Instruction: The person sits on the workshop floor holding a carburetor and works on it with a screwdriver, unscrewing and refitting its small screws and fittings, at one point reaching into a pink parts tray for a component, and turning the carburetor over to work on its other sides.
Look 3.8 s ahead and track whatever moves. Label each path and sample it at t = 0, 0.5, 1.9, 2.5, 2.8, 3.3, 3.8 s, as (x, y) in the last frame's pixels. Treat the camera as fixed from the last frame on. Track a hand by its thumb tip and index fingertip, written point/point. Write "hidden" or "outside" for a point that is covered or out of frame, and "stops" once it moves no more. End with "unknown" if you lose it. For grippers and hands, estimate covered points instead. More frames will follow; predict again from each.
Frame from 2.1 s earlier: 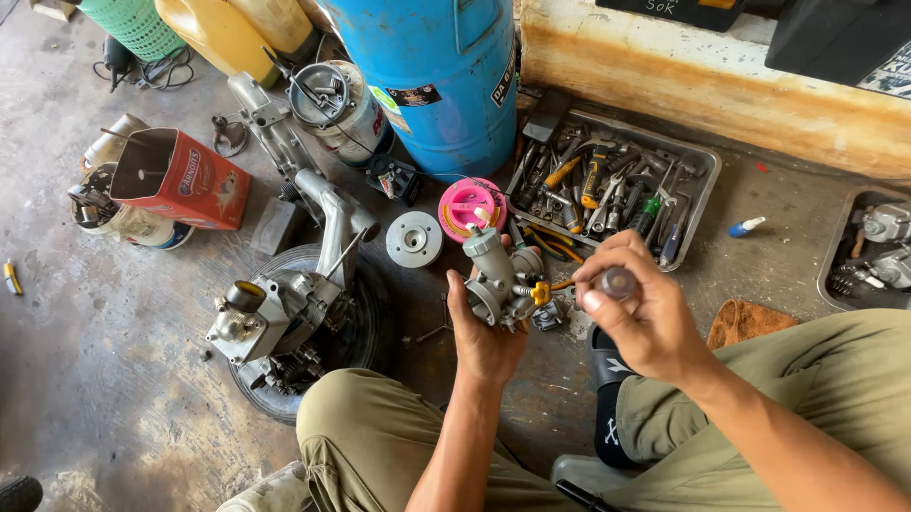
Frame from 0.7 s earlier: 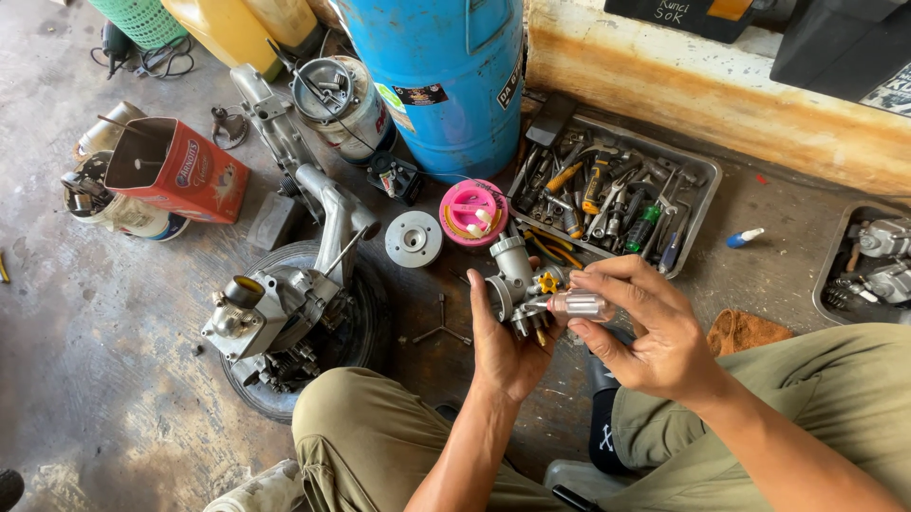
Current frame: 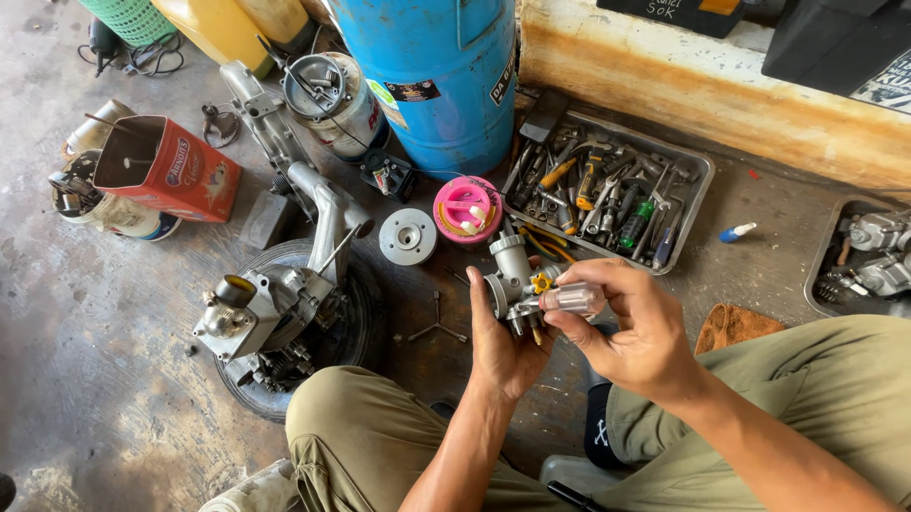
right hand: (548, 313)/(569, 265) (543, 303)/(571, 280) (554, 304)/(560, 274) (548, 310)/(565, 292) (546, 313)/(567, 299) (548, 308)/(571, 297) (556, 318)/(574, 305)

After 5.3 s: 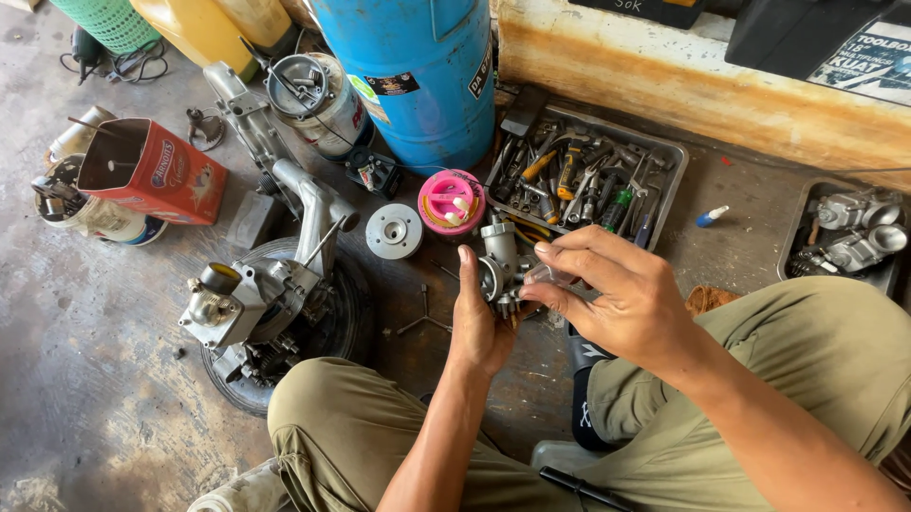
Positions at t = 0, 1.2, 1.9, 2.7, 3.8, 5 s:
silver carburetor with yellow knob: (503, 269) (505, 272) (474, 269) (473, 271) (476, 271) (484, 271)
stubby clear-handled screwdriver: (545, 277) (535, 287) (521, 297) (512, 302) (521, 301) (519, 292)
left hand: (462, 247)/(513, 252) (468, 249)/(511, 263) (423, 263)/(474, 245) (426, 275)/(472, 242) (430, 274)/(479, 244) (434, 267)/(490, 243)
right hand: (529, 283)/(536, 255) (516, 298)/(528, 283) (523, 317)/(532, 292) (516, 329)/(528, 306) (525, 325)/(541, 306) (529, 305)/(526, 297)

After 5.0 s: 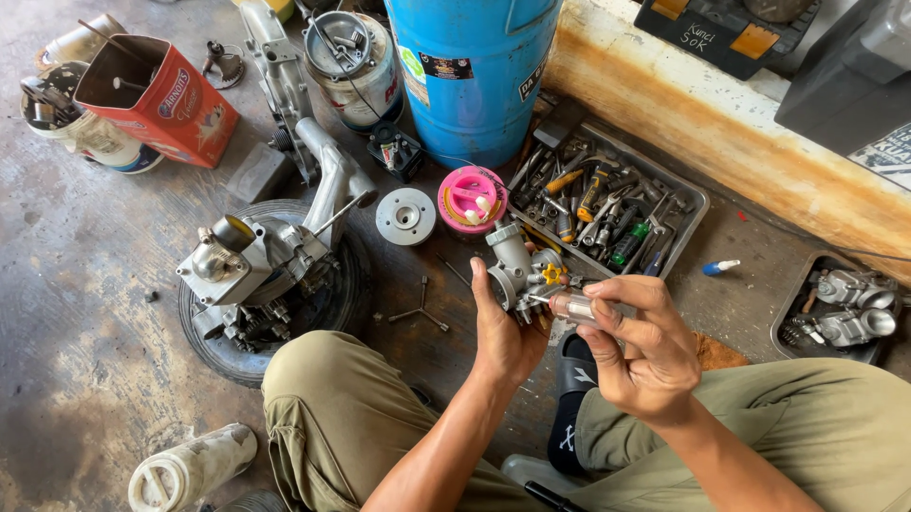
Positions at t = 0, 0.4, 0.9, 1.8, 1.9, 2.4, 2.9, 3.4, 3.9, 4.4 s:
silver carburetor with yellow knob: (521, 276) (524, 276) (525, 278) (524, 277) (527, 277) (528, 274) (525, 274) (530, 265) (446, 245) (460, 246)
stubby clear-handled screwdriver: (576, 307) (576, 304) (576, 303) (579, 305) (582, 303) (580, 306) (588, 303) (601, 290) (522, 316) (530, 337)
left hand: (471, 261)/(531, 248) (474, 259)/(538, 251) (478, 261)/(533, 250) (480, 263)/(537, 251) (480, 263)/(539, 251) (484, 262)/(531, 250) (481, 265)/(534, 243) (486, 255)/(538, 237) (394, 237)/(446, 215) (413, 233)/(456, 231)
right hand: (581, 322)/(588, 314) (571, 322)/(587, 304) (585, 313)/(597, 299) (577, 323)/(611, 305) (579, 320)/(614, 301) (573, 321)/(600, 310) (584, 320)/(625, 294) (601, 303)/(642, 288) (512, 323)/(513, 308) (494, 302)/(498, 304)

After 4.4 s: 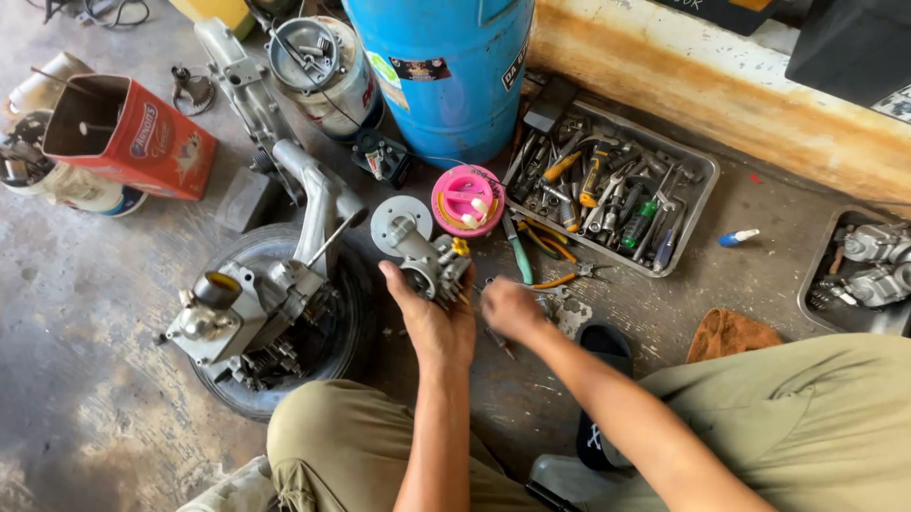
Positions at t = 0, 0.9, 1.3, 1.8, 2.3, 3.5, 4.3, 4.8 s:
silver carburetor with yellow knob: (428, 265) (454, 318) (489, 343) (462, 372) (455, 362) (449, 345) (462, 341) (473, 348)
long yellow-handled screwdriver: (561, 166) (536, 154) (542, 371) outside outside (447, 342) (482, 403) (518, 414)
left hand: (374, 260)/(423, 247) (403, 325)/(455, 288) (455, 355)/(484, 315) (439, 383)/(452, 337) (415, 367)/(452, 332) (449, 358)/(465, 341) (487, 354)/(492, 339) (500, 353)/(504, 346)
right hand: (486, 303)/(491, 304) (536, 161)/(537, 145) (546, 290)/(523, 202) (522, 407)/(545, 374) (489, 414)/(464, 389) (513, 270)/(543, 233) (475, 344)/(468, 331) (458, 343)/(458, 337)

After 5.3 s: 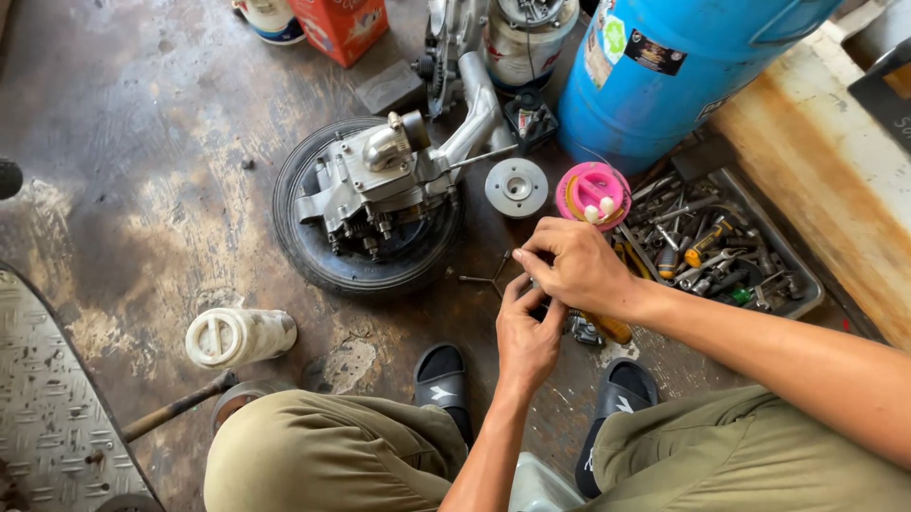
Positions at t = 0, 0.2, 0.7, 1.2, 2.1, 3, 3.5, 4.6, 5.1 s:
silver carburetor with yellow knob: (541, 294) (560, 299) (554, 303) (551, 295) stops
long yellow-handled screwdriver: (604, 323) (608, 334) (598, 324) (597, 294) (675, 306) (637, 302) (627, 302) (624, 297) (621, 312)
left hand: (566, 295)/(565, 296) (578, 309)/(577, 318) (565, 302)/(566, 309) (555, 293)/(563, 292) (528, 287)/(529, 254) (529, 286)/(521, 253) (528, 287)/(526, 255) stops
right hand: (524, 255)/(526, 262) (516, 214)/(539, 228) (561, 231)/(555, 230) (591, 307)/(584, 284) (665, 324)/(688, 273) (624, 319)/(636, 265) (631, 324)/(632, 270) (641, 311)/(635, 265) (624, 334)/(624, 287)

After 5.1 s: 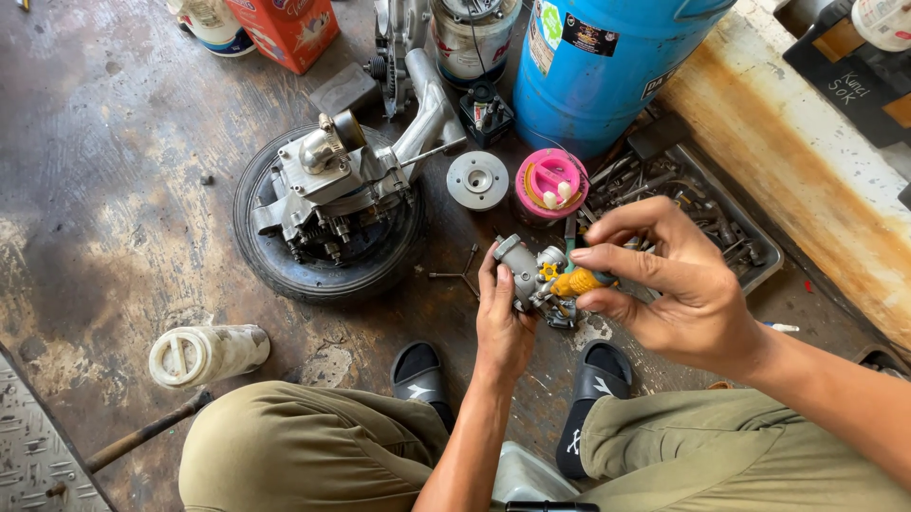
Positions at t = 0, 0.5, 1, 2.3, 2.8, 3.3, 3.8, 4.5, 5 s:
right hand: (582, 303)/(577, 256) (604, 287)/(580, 245) (588, 294)/(576, 263) (593, 282)/(578, 244) (581, 306)/(576, 261) (597, 288)/(584, 235) (584, 295)/(580, 259) (586, 288)/(579, 241) (609, 283)/(584, 239)

